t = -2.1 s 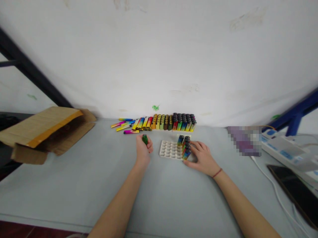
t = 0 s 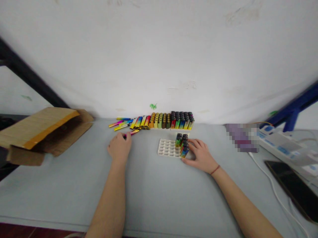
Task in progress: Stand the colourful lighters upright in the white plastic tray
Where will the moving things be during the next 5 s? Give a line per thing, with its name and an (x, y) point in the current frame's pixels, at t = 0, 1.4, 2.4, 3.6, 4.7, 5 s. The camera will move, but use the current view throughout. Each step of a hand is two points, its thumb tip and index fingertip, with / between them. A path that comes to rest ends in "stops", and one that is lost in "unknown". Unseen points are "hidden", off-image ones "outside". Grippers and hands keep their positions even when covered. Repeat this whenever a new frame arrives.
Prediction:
magenta and gold lighter: (131, 133) (143, 138) (144, 139) (174, 145) (178, 145) (178, 145)
silver and gold lighter: (121, 127) (121, 127) (121, 127) (121, 127) (123, 127) (124, 133)
left hand: (129, 133)/(127, 136) (136, 126)/(145, 139) (139, 132)/(146, 142) (176, 147)/(178, 142) (125, 131)/(126, 123) (125, 133)/(124, 130)

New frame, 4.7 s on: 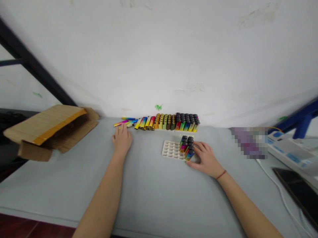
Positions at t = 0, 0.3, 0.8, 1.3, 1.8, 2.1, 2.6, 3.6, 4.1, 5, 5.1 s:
silver and gold lighter: (127, 126) (128, 132) (129, 128) (154, 138) (156, 144) (157, 142) (155, 142) (172, 144) (180, 151) (182, 150) (182, 150)
left hand: (130, 130)/(130, 122) (129, 132)/(128, 129) (131, 125)/(135, 129) (148, 126)/(156, 133) (151, 129)/(157, 145) (157, 134)/(158, 146) (152, 130)/(155, 145) (176, 146)/(178, 142) (183, 154)/(185, 149) (157, 132)/(160, 125) (135, 121)/(137, 115)

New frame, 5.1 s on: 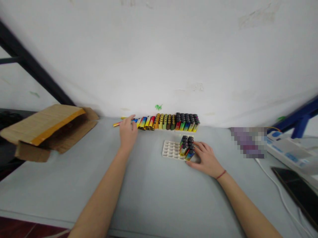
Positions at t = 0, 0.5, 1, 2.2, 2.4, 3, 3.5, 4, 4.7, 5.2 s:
pink and gold lighter: (119, 124) (121, 122) (123, 122) (123, 150) (124, 147) (128, 140) (161, 131) (159, 136) (156, 142) (157, 143)
blue and yellow lighter: (131, 122) (131, 122) (130, 123) (143, 139) (146, 139) stops
blue and yellow lighter: (128, 118) (128, 118) (129, 118) (140, 136) stops
left hand: (135, 122)/(137, 115) (128, 125)/(130, 120) (131, 125)/(129, 120) (145, 140)/(139, 134) (143, 140)/(136, 131) (133, 144)/(130, 141) (166, 128)/(165, 131) unknown

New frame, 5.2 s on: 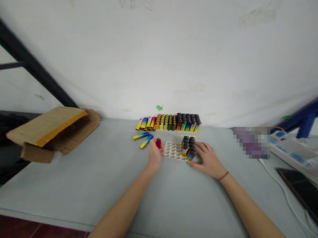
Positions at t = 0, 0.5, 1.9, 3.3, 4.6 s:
pink and gold lighter: (158, 143) (166, 142) (185, 154) stops
blue and yellow lighter: (146, 141) (146, 141) (146, 141) (158, 136) (156, 141)
left hand: (155, 138)/(160, 146) (168, 142)/(169, 138) (184, 156)/(189, 154) (162, 133)/(162, 134) (154, 134)/(158, 143)

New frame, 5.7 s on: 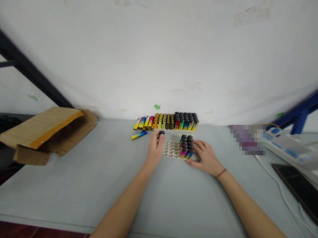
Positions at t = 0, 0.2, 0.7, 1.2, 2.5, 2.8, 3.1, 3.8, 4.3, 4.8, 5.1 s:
blue and yellow lighter: (161, 136) (169, 138) (175, 139) stops
blue and yellow lighter: (139, 135) (139, 135) (139, 135) (139, 135) (148, 133) (154, 136) (153, 140) (156, 141) (157, 141) (157, 141) (162, 138)
left hand: (163, 136)/(163, 133) (169, 139)/(169, 134) (176, 141)/(178, 135) (174, 140)/(179, 135) (153, 133)/(150, 129) (153, 128)/(157, 136) (149, 129)/(157, 140) (154, 134)/(158, 144) (155, 134)/(159, 144) (153, 132)/(160, 142) (163, 136)/(166, 135)

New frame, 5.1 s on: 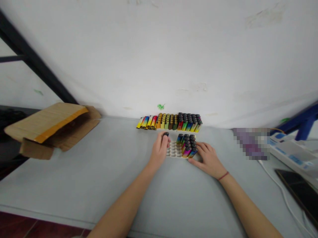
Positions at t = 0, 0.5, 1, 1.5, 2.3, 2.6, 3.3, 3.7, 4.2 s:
blue and yellow lighter: (165, 138) (174, 141) (176, 142) (180, 142) stops
silver and gold lighter: (140, 122) (140, 122) (140, 122) (140, 122) (136, 126) (131, 126) (156, 127) (158, 132) (160, 135)
left hand: (167, 136)/(169, 135) (175, 142)/(177, 138) (176, 143)/(176, 137) (178, 143)/(180, 139) (139, 125)/(136, 125) (133, 124)/(135, 124) (160, 133)/(158, 130) (166, 131)/(162, 132) (158, 126)/(163, 134)

